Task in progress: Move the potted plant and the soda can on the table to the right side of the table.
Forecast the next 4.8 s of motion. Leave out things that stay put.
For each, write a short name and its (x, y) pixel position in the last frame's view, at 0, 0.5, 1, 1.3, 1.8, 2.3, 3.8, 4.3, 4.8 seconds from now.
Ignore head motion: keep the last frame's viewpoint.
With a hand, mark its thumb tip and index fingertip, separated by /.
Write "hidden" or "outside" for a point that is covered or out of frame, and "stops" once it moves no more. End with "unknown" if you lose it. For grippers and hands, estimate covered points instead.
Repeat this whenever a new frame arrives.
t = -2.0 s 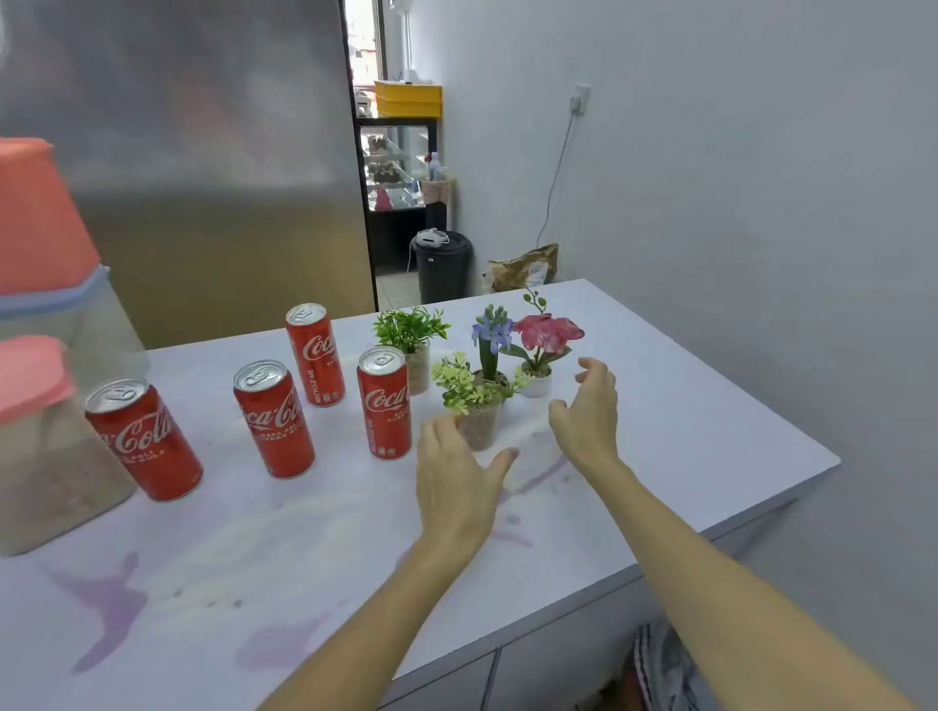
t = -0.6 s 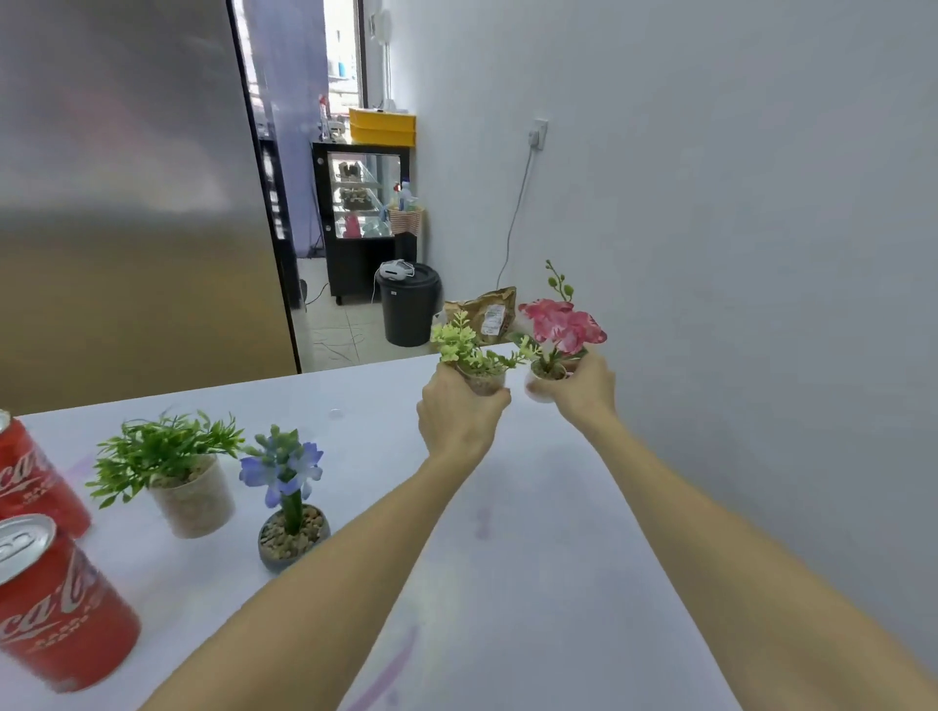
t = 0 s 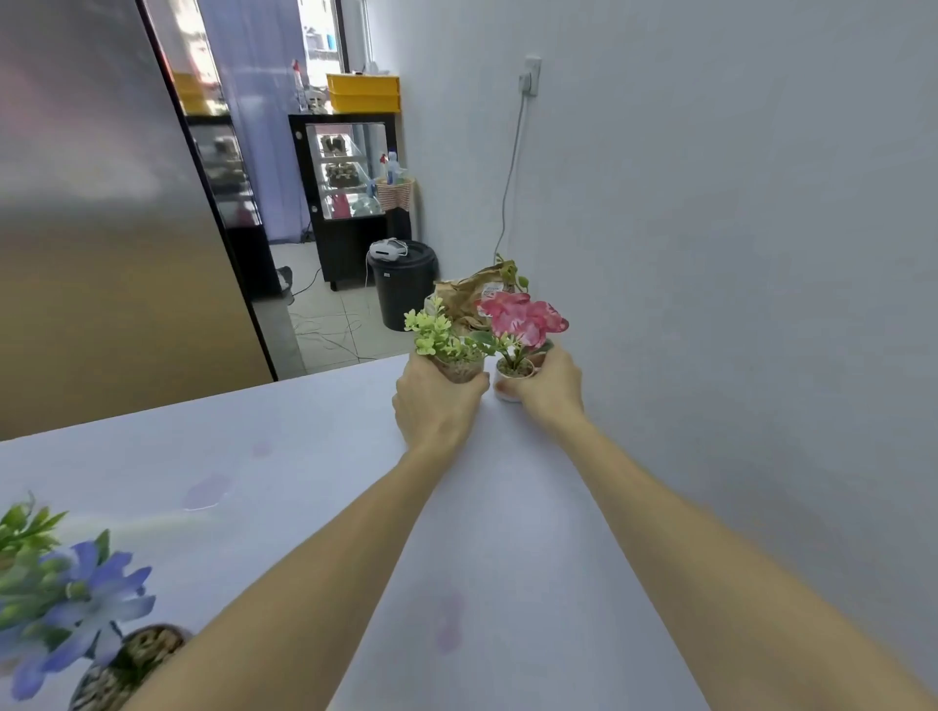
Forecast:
leafy green plant in beige pot: (22, 540) (22, 540) (22, 540) outside (128, 494) (482, 407) (488, 400) stops
blue flower in dark pot: (95, 630) (95, 630) (95, 630) (101, 632) (344, 463) (580, 376) (567, 359) stops
red Coca-Cola can: outside outside outside outside outside outside outside outside (513, 598)
red Coca-Cola can: outside outside outside outside outside outside outside outside (301, 627)
left hand: (486, 371)/(443, 365) (463, 433)/(390, 386) outside (67, 591)/outside (183, 523)/(120, 534) (529, 444)/(482, 438) unknown
right hand: (494, 383)/(517, 364) (486, 440)/(512, 380) outside/(140, 608) outside/(117, 645) (285, 568)/(343, 497) (542, 447)/(579, 396) outside outside (447, 583)/(531, 463)

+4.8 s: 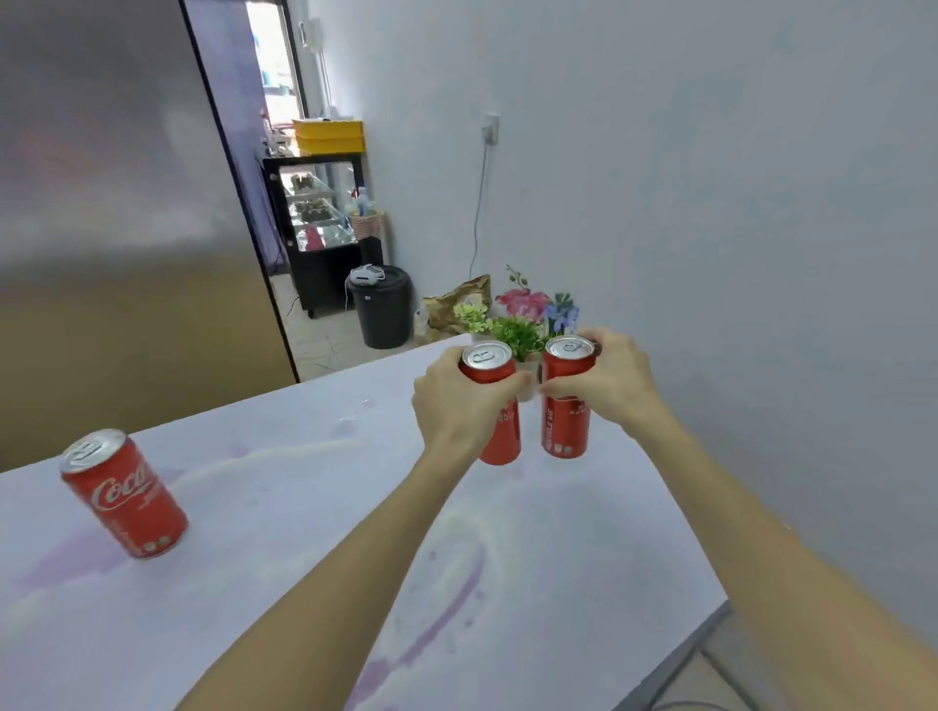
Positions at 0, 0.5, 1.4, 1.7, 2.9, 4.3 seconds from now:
red Coca-Cola can: (566, 397) (612, 374) (609, 351) stops
red Coca-Cola can: (492, 403) (569, 380) stops
red Coca-Cola can: (125, 494) (125, 494) (125, 494) (125, 494) (470, 371) (647, 379)
red Coca-Cola can: outside outside outside outside (398, 411) (601, 410)
left hand: (528, 374)/(491, 356) (606, 354)/(566, 348) (254, 383)/(223, 368) outside (433, 409)/(380, 362) (497, 360)/(428, 332)
right hand: (538, 394)/(563, 349) (598, 372)/(611, 335) (269, 408)/(257, 326) (47, 516)/(87, 406) (438, 368)/(463, 321) (539, 349)/(549, 257)

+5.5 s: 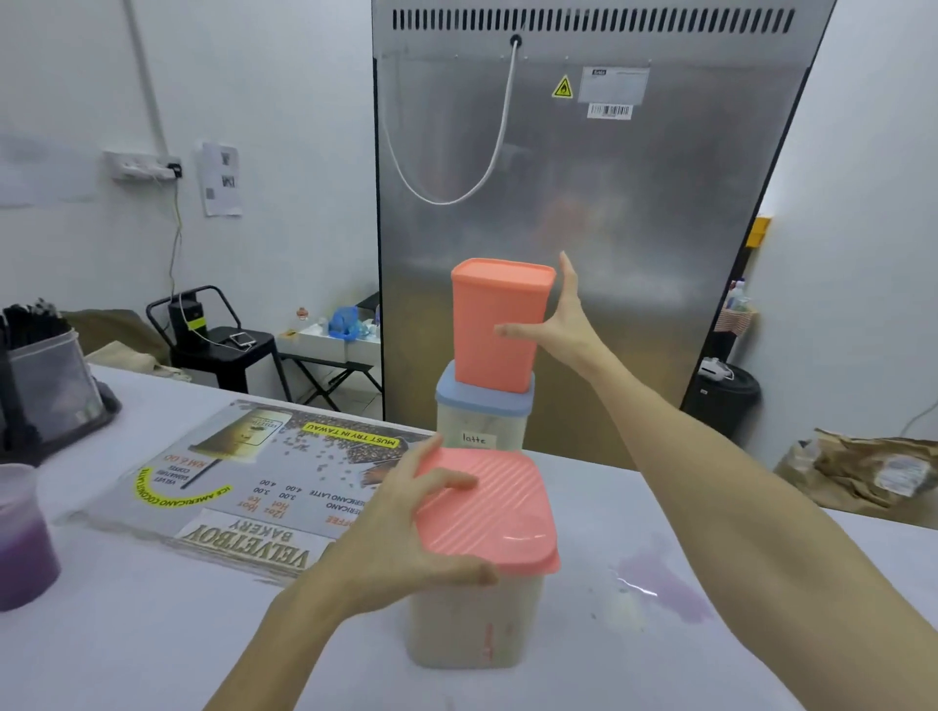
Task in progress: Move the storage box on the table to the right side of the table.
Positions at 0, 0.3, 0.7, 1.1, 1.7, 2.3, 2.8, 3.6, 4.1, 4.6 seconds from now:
clear container with pink lid: (481, 557) (477, 554) (540, 564) outside outside outside outside hidden hidden hidden
coral plastic container: (498, 324) (498, 325) (605, 350) outside hidden hidden hidden hidden hidden hidden
clear container with blue lid: (484, 412) (484, 412) (484, 412) (484, 412) (484, 412) (484, 412) (484, 412) (484, 412) (480, 425) (636, 438)
left hand: (495, 581)/(483, 482) (480, 593)/(475, 480) (574, 594)/(548, 494) outside unknown
right hand: (492, 333)/(561, 255) (483, 332)/(534, 272) (598, 362)/(672, 292) outside unknown

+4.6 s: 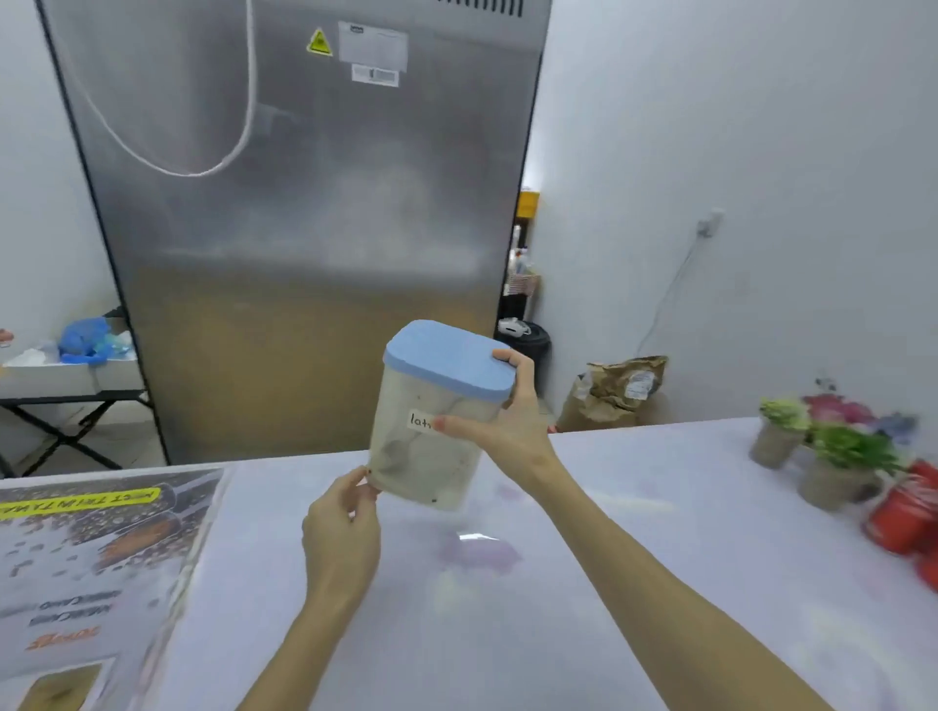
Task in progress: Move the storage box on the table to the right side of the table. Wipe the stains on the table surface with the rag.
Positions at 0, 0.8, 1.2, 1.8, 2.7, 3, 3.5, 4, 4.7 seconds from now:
clear container with blue lid: (437, 416) outside (894, 388) (715, 395) (725, 404) stops
left hand: (362, 493)/(378, 465) outside (810, 451)/(831, 427) (738, 461)/(656, 398) (718, 473)/(671, 437) (786, 459)/(775, 464) outside outside outside
right hand: (435, 426)/(489, 357) outside outside (717, 386)/(758, 356) (743, 408)/(780, 373) (841, 422)/(841, 413) outside outside outside

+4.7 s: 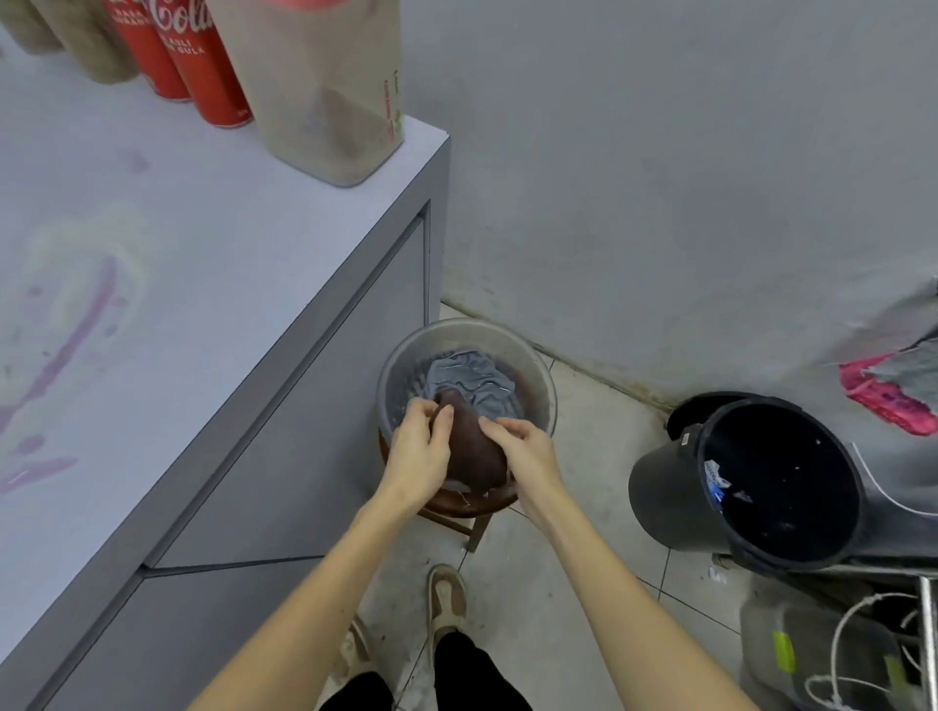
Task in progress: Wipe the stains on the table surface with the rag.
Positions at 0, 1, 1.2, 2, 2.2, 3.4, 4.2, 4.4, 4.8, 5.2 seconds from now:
brown rag: (471, 444) (110, 224) (161, 239) (121, 150) (96, 154) (45, 351) outside outside outside outside
left hand: (447, 407)/(446, 416) (182, 262)/(168, 258) (203, 297)/(161, 259) (259, 193)/(202, 193) (265, 196)/(177, 170) outside unknown
right hand: (477, 420)/(489, 421) (186, 148)/(181, 119) (223, 186)/(227, 142) (123, 156)/(115, 117) (99, 162)/(64, 134) outside outside/(55, 415) outside outside outside

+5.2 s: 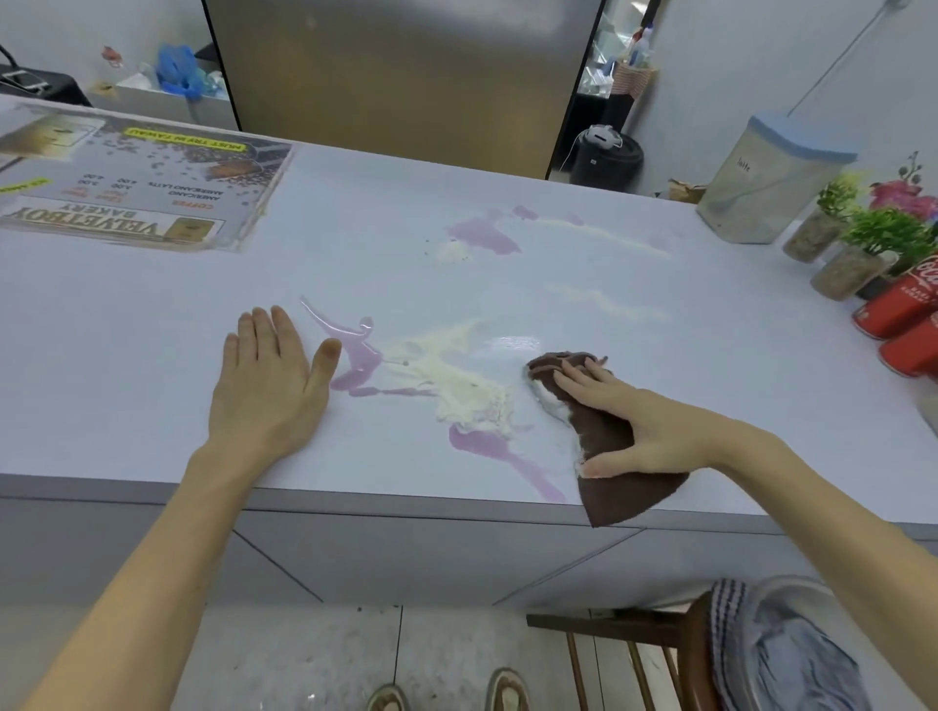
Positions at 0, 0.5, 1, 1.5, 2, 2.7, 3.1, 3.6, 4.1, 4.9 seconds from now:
brown rag: (604, 435) (534, 439) (438, 417) (428, 412) (390, 393) (310, 377) (288, 332) (372, 355) (415, 354) (471, 338)
left hand: (326, 349)/(269, 315) (333, 347)/(268, 313) (312, 329)/(260, 299) (399, 465)/(373, 450) (386, 387)/(332, 358) (335, 320)/(251, 317) (315, 270)/(295, 263) (395, 320)/(402, 294) (400, 304)/(411, 318) (511, 323)/(515, 298)
right hand: (581, 469)/(554, 371) (487, 447)/(537, 376) (386, 382)/(480, 370) (432, 400)/(493, 368) (433, 414)/(444, 395) (370, 510)/(344, 483) (315, 463)/(288, 396) (312, 521)/(372, 438) (435, 420)/(467, 380) (491, 374)/(490, 360)

